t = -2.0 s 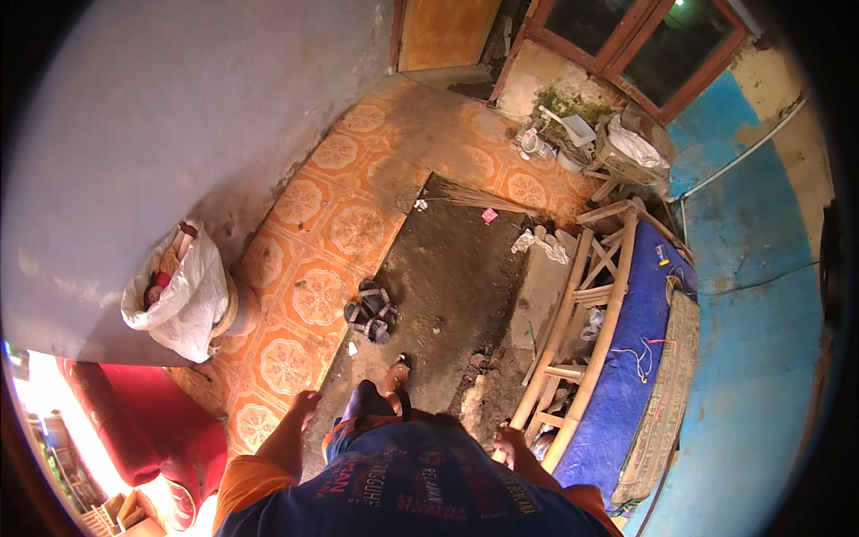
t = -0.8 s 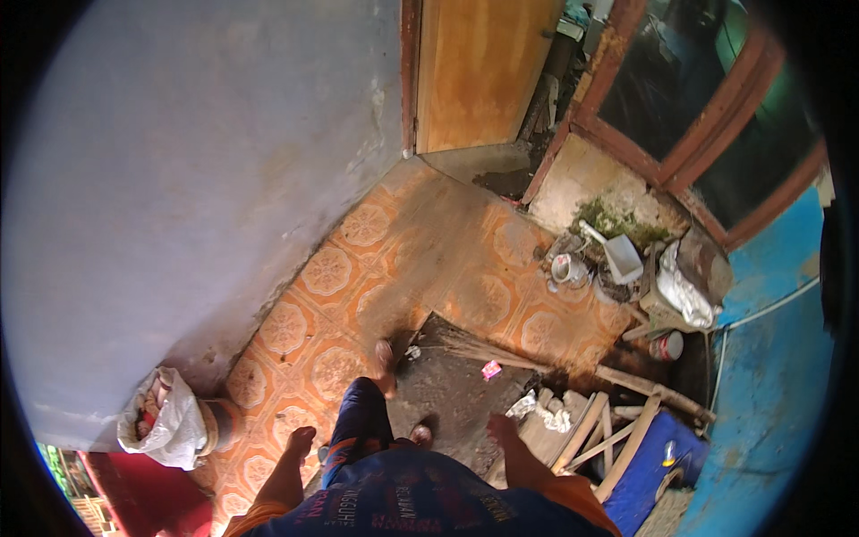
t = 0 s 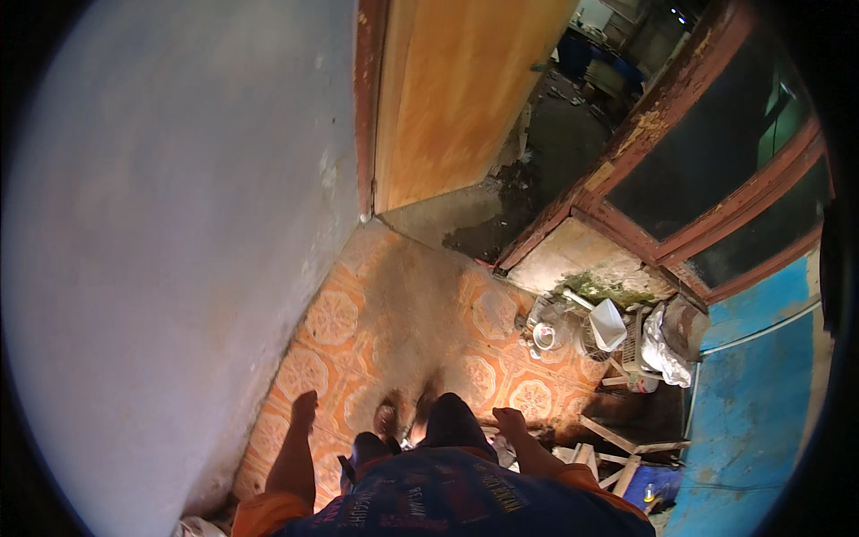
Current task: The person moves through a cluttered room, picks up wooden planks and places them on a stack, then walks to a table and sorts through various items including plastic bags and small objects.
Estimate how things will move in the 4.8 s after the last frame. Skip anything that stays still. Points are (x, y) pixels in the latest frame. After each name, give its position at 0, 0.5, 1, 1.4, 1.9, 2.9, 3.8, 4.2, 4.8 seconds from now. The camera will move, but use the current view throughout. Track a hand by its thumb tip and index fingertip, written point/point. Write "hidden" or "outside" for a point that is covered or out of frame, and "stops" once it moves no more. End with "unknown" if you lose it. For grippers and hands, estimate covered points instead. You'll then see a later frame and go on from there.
left hand: (311, 396)/(313, 398) (328, 357)/(328, 365) (365, 259)/(364, 268) (385, 196)/(382, 202) (462, 130)/(456, 135) (523, 143)/(519, 147) (547, 118)/(543, 122) (588, 111)/(583, 113) (640, 102)/(640, 101)
right hand: (491, 408)/(490, 417) (508, 333)/(503, 352) (519, 268)/(516, 276) (521, 240)/(519, 249) (530, 191)/(528, 194) (589, 166)/(587, 169) (621, 176)/(619, 181) (648, 145)/(635, 146) (644, 98)/(631, 92)

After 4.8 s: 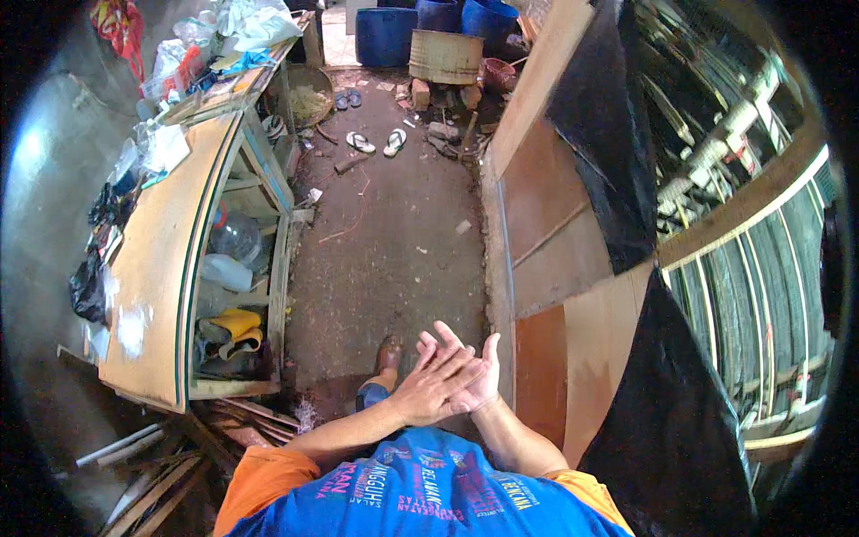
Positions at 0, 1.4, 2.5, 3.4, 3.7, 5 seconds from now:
left hand: (467, 401)/(478, 367) (341, 281)/(331, 272) (346, 184)/(332, 199) (342, 169)/(333, 192) (298, 173)/(280, 193) unknown
right hand: (500, 334)/(439, 325) (517, 281)/(512, 294) (470, 141)/(474, 148) (412, 112)/(416, 113) (394, 110)/(399, 112) (180, 130)/(176, 132)

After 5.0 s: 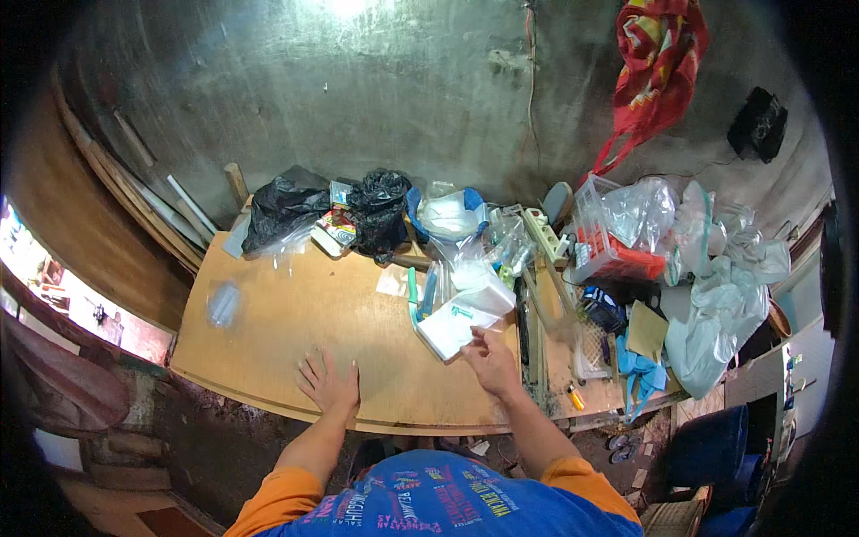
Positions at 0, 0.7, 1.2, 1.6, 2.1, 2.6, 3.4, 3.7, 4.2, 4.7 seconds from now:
clear plastic bag: (447, 215) (441, 213) (455, 184) (461, 163) (460, 169) (432, 233) (442, 225) stops
right hand: (465, 350)/(475, 330) (457, 237)/(466, 201) (481, 170)/(482, 167) (486, 139)/(489, 136) (484, 145)/(488, 143) (448, 252)/(448, 231) (484, 238)/(493, 237) (502, 245)/(510, 246) (458, 247)/(447, 207) (398, 210)/(396, 208)

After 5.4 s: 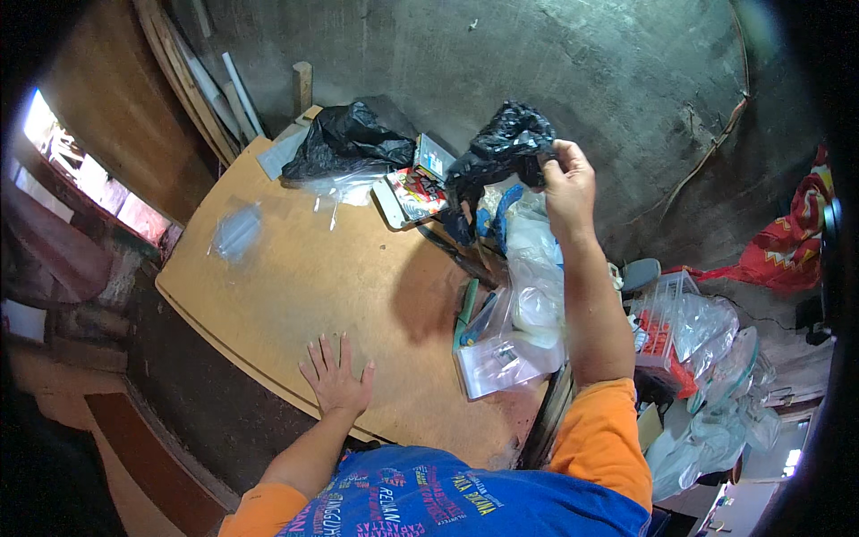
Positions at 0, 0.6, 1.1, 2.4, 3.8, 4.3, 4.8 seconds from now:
clear plastic bag: (529, 231) (532, 247) (577, 208) (547, 284) (547, 284) (547, 284) (571, 265)
crumpled black plastic bag: (499, 154) (380, 245) stops
white pack of plastic bags with green label: (510, 352) (510, 352) (510, 352) (492, 356) (484, 341) stops
right hand: (544, 158)/(543, 150) (545, 273)/(545, 249) (621, 208)/(616, 192) (519, 353)/(531, 340) (487, 370)/(510, 360) (529, 319)/(575, 311) (566, 265)/(575, 263)

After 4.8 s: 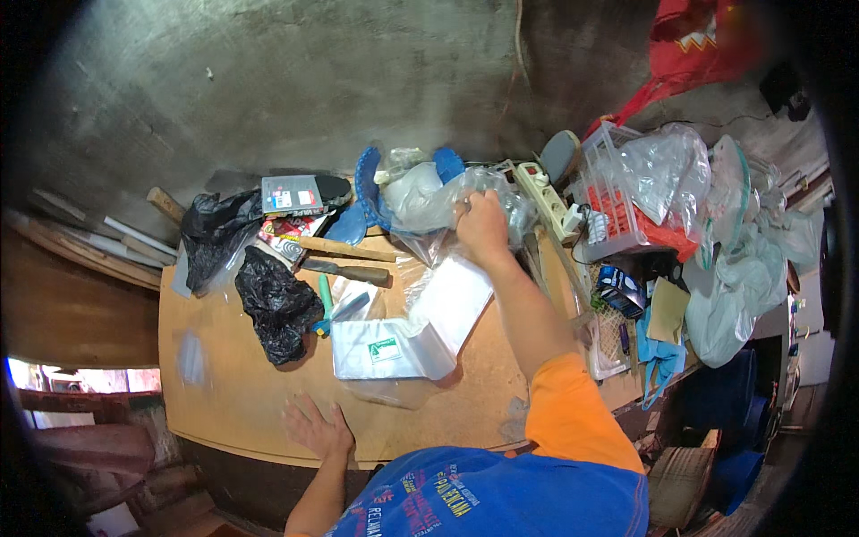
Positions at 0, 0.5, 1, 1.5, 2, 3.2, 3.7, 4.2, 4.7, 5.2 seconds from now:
clear plastic bag: (463, 201) (424, 141) (337, 165) stops
crinkled transparent plastic wrapper: (517, 212) (517, 212) (493, 213) (502, 306) (481, 281) stops
broken blue plastic basket: (409, 191) (409, 191) (409, 191) (409, 191) (416, 199) (396, 208) stops
small pink packet: hidden hidden hidden hidden hidden (460, 181) (460, 193) (491, 179) (425, 399) (426, 439)
right hand: (454, 207)/(466, 196) (438, 121)/(432, 122) (513, 207)/(512, 184) (514, 280)/(514, 259) (440, 214)/(456, 208) (468, 200)/(478, 198) (455, 200)/(459, 198) (500, 189)/(493, 188) (445, 409)/(441, 392) (440, 447)/(439, 430)

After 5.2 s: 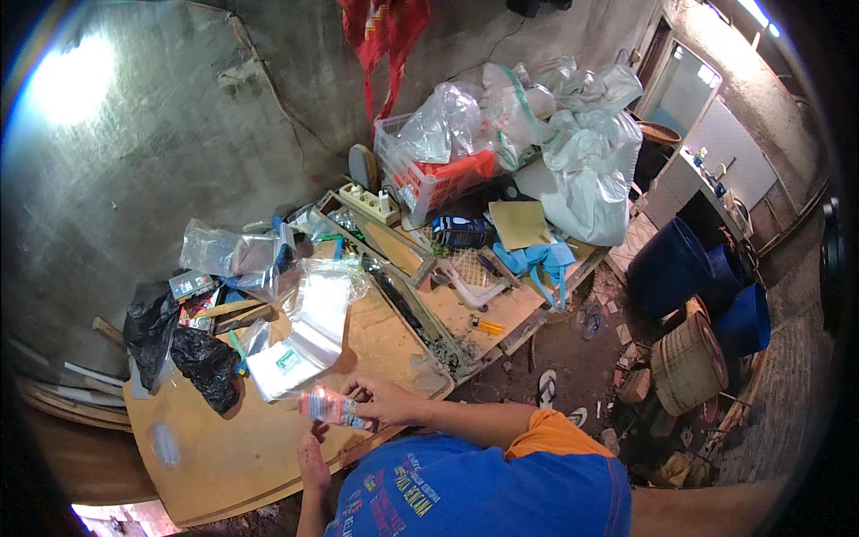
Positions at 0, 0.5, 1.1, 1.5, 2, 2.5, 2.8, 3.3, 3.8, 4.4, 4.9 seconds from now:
small pink packet: (336, 408) (337, 429) (327, 433) (328, 439) (323, 450) (317, 440) (315, 437) (317, 438) (314, 437) (316, 427) (316, 427)
left hand: (312, 436)/(316, 422) (345, 434)/(341, 418) (330, 436)/(333, 428) (325, 439)/(327, 433) (317, 442)/(310, 434) (317, 438)/(307, 431) (316, 439)/(301, 429) (314, 450)/(291, 450) (311, 452)/(287, 446) (345, 502)/(323, 489) (367, 506)/(346, 497)
right hand: (349, 410)/(345, 398) (360, 436)/(351, 422) (358, 438)/(351, 428) (357, 446)/(349, 436) (367, 447)/(359, 428) (394, 415)/(389, 398) (437, 369)/(438, 363) (474, 408)/(481, 413) (523, 425)/(519, 429) (533, 472)/(530, 474) (557, 487)/(554, 491)

